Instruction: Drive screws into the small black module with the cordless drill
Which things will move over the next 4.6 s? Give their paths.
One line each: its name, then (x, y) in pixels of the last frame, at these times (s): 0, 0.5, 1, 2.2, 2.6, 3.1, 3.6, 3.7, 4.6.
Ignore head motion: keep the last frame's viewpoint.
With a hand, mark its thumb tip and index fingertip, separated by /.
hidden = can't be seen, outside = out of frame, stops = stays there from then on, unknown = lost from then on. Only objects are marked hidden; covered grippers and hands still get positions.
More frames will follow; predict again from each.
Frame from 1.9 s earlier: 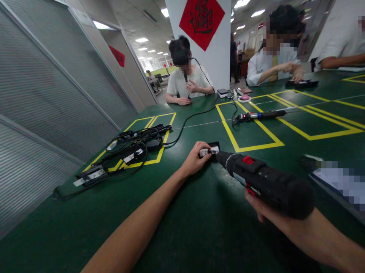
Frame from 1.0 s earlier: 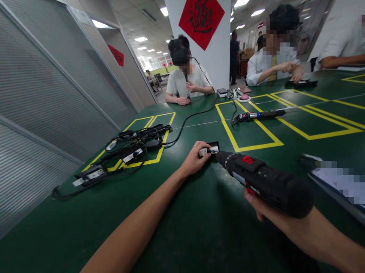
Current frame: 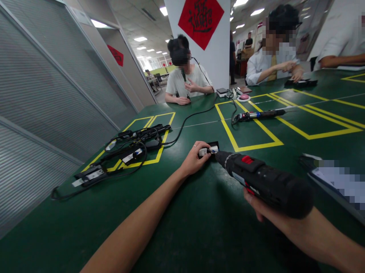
right hand: (250, 194)/(243, 179) (250, 194)/(244, 178) (251, 194)/(245, 176) (249, 193)/(245, 178) (249, 195)/(244, 179) (249, 196)/(243, 178) (250, 196)/(257, 208) (250, 195)/(256, 208) (249, 195)/(261, 212)

